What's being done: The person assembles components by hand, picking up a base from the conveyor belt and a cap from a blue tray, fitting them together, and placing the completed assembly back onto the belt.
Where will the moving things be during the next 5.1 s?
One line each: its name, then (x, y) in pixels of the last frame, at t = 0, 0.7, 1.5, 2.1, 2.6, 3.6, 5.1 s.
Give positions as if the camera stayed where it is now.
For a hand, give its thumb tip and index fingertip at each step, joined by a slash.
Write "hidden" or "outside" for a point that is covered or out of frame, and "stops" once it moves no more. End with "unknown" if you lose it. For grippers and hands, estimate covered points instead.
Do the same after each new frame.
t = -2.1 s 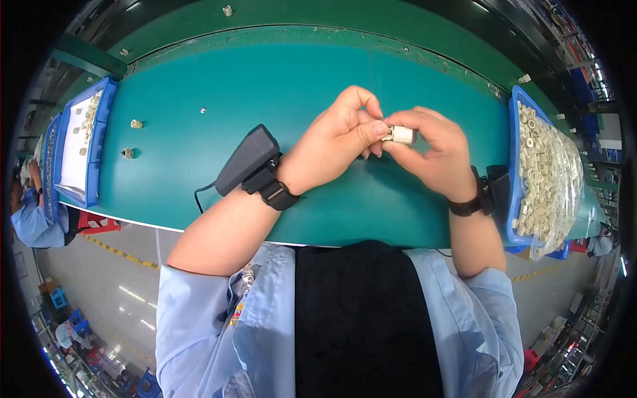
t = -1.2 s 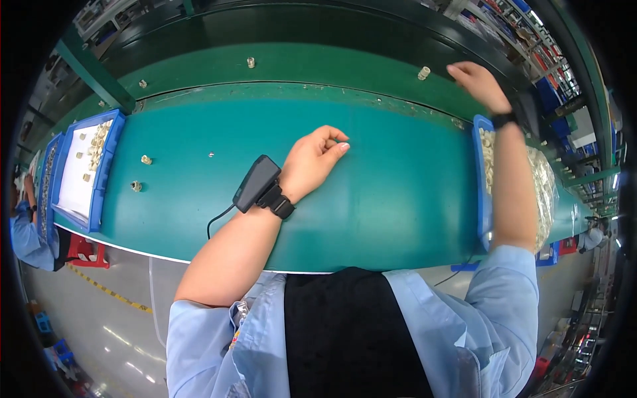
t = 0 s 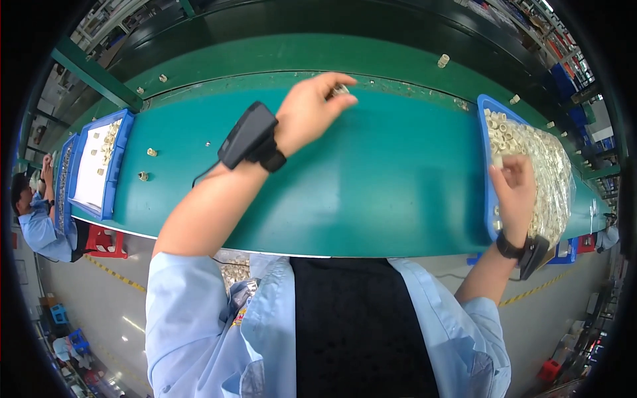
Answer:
cream base with metal contacts: (340, 91) (329, 138) (329, 137) (330, 139) (327, 146) (381, 51) (430, 67)
cream plastic cap: (497, 161) (365, 133) (369, 128) (364, 136) (354, 143) (397, 47) (435, 61)
left hand: (353, 98)/(347, 81) (356, 157)/(359, 137) (355, 158)/(354, 137) (351, 156)/(351, 141) (354, 159)/(349, 148) (355, 152)/(346, 124) (277, 51)/(264, 42)
right hand: (494, 165)/(501, 159) (378, 144)/(373, 122) (390, 144)/(380, 121) (379, 148)/(375, 129) (373, 158)/(373, 142) (388, 52)/(395, 49) (465, 162)/(469, 147)

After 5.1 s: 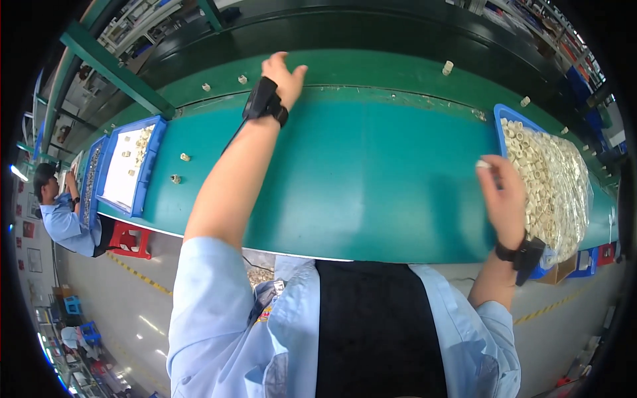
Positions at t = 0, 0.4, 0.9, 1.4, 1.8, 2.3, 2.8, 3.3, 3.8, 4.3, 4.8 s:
cream base with metal contacts: hidden (309, 64) (359, 149) (345, 137) (348, 141) (348, 147) (338, 141) (339, 145) (351, 155) (418, 113) (458, 89)
cream plastic cap: (483, 164) (451, 170) (392, 132) (377, 136) (372, 141) (363, 147) (370, 138) (360, 151) (363, 154) (423, 110) (461, 84)
left hand: (306, 67)/(293, 57) (319, 69)/(311, 67) (390, 161)/(392, 145) (379, 158)/(381, 150) (382, 169)/(385, 158) (382, 180)/(382, 164) (381, 168)/(383, 162) (378, 172)/(379, 163) (382, 166)/(383, 155) (374, 146)/(369, 140) (372, 149)/(368, 144)
right hand: (481, 171)/(485, 157) (456, 180)/(454, 161) (412, 135)/(407, 121) (406, 148)/(400, 137) (399, 161)/(398, 143) (394, 178)/(395, 159) (403, 167)/(401, 149) (394, 185)/(392, 164) (391, 178)/(388, 165) (424, 67)/(435, 66) (495, 111)/(498, 105)

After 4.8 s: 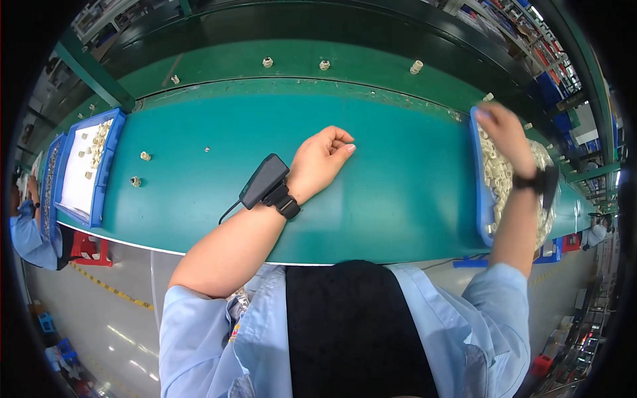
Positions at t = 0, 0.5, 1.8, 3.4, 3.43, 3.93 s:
cream base with metal contacts: (324, 65) (337, 66) (369, 183) (363, 177) (363, 176) (372, 125)
cream plastic cap: hidden hidden (474, 181) (377, 175) (378, 175) (387, 120)
left hand: (353, 147)/(348, 141) (338, 68)/(327, 58) (370, 187)/(365, 177) (368, 187)/(361, 173) (368, 188)/(362, 170) (365, 167)/(351, 128)
right hand: (477, 116)/(479, 109) (481, 221)/(486, 213) (473, 184)/(472, 167) (375, 189)/(373, 172) (375, 189)/(374, 172) (384, 128)/(382, 117)

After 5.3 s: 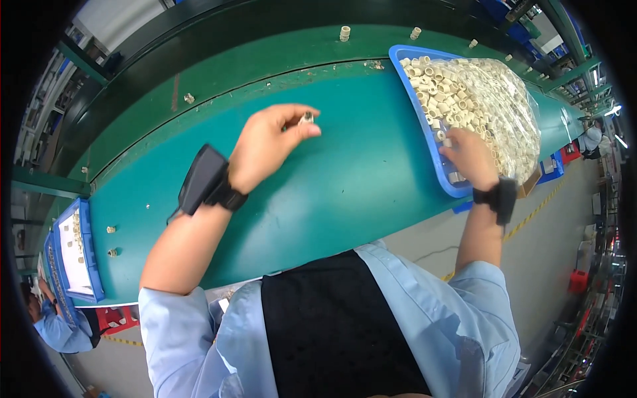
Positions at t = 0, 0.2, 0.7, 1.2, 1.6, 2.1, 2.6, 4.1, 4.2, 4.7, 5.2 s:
cream base with metal contacts: (307, 119) (277, 162) (209, 193) (200, 190) (200, 192) (232, 65) (268, 63) stops
cream plastic cap: hidden (456, 126) (213, 176) (226, 178) (232, 179) (226, 62) (269, 55) stops
cream base with metal contacts: (189, 98) (189, 98) (189, 98) (189, 98) (189, 98) (189, 98) (189, 98) (244, 177) (237, 177) (217, 167) (218, 166)
cream plastic cap: hidden hidden hidden hidden hidden hidden hidden (381, 123) (275, 148) (203, 165) (219, 164)
left hand: (314, 126)/(310, 113) (294, 167)/(293, 146) (270, 172)/(263, 159) (266, 175)/(259, 164) (266, 180)/(255, 163) (270, 167)/(246, 137) (267, 166)/(260, 150) (279, 175)/(275, 157) (274, 173)/(270, 153) (255, 161)/(248, 144) (248, 161)/(249, 148)
right hand: (450, 145)/(448, 133) (454, 132)/(453, 121) (303, 132)/(293, 122) (285, 169)/(271, 152) (281, 176)/(268, 162) (286, 47)/(292, 42) (337, 26)/(349, 21) (437, 124)/(434, 104) (389, 118)/(379, 95) (266, 137)/(257, 124) (273, 154)/(257, 136)

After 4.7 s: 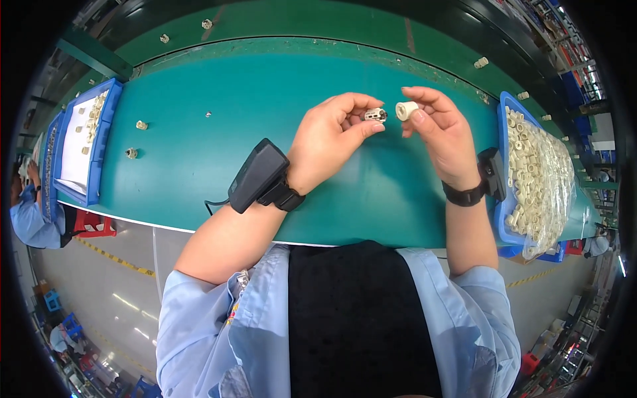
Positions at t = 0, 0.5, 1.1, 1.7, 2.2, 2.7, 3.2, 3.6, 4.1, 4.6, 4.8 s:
cream base with metal contacts: (375, 115) (381, 116) (379, 127) (380, 76) (428, 36) (476, 56) stops
cream plastic cap: (406, 110) (404, 118) (399, 128) (399, 73) (435, 30) (481, 51) stops
cream base with metal contacts: (206, 24) (206, 24) (206, 24) (206, 24) (206, 24) (206, 24) (321, 13) (425, 154) (408, 151) (381, 124) (384, 124)
cream plastic cap: hidden hidden hidden hidden hidden hidden hidden hidden (501, 156) (409, 116) (406, 121)
left hand: (376, 127)/(374, 106) (376, 124)/(378, 111) (378, 134)/(379, 121) (374, 110)/(364, 95) (374, 120)/(365, 105) (344, 40)/(334, 26) (320, 24)/(309, 17) (404, 158)/(401, 141) (394, 156)/(396, 136) (383, 135)/(384, 115) (385, 136)/(385, 119)
right hand: (412, 114)/(402, 95) (402, 132)/(401, 106) (392, 146)/(395, 121) (392, 85)/(390, 72) (430, 33)/(441, 28) (510, 204)/(515, 192) (508, 213)/(515, 207) (510, 209)/(515, 203) (505, 161)/(501, 141) (409, 125)/(404, 104) (407, 132)/(404, 109)

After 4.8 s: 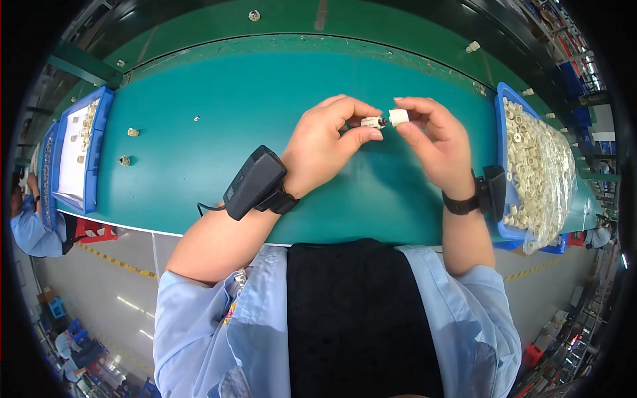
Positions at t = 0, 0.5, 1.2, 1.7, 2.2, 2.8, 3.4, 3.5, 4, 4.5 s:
cream base with metal contacts: (373, 122) (377, 131) (377, 27) (473, 51) stops
cream plastic cap: (398, 116) (394, 129) (394, 23) (478, 46) stops
cream base with metal contacts: (254, 16) (254, 16) (254, 16) (254, 16) (254, 16) (374, 30) (398, 144) (389, 145) (376, 131) (384, 144)
cream plastic cap: hidden hidden hidden hidden hidden hidden (454, 121) (430, 113) (403, 126) (397, 134)
left hand: (377, 133)/(376, 116) (370, 130)/(371, 125) (346, 85)/(340, 81) (357, 102)/(353, 97) (349, 64)/(346, 55) (369, 36)/(360, 33) (381, 144)/(382, 133) (383, 147)/(382, 133) (378, 140)/(377, 128) (380, 147)/(379, 156)
right hand: (400, 128)/(397, 104) (395, 142)/(391, 120) (387, 35)/(391, 30) (440, 26)/(452, 29) (503, 208)/(507, 205) (510, 198)/(513, 193) (467, 119)/(458, 98) (441, 107)/(430, 92) (413, 113)/(402, 118) (401, 141)/(390, 123)

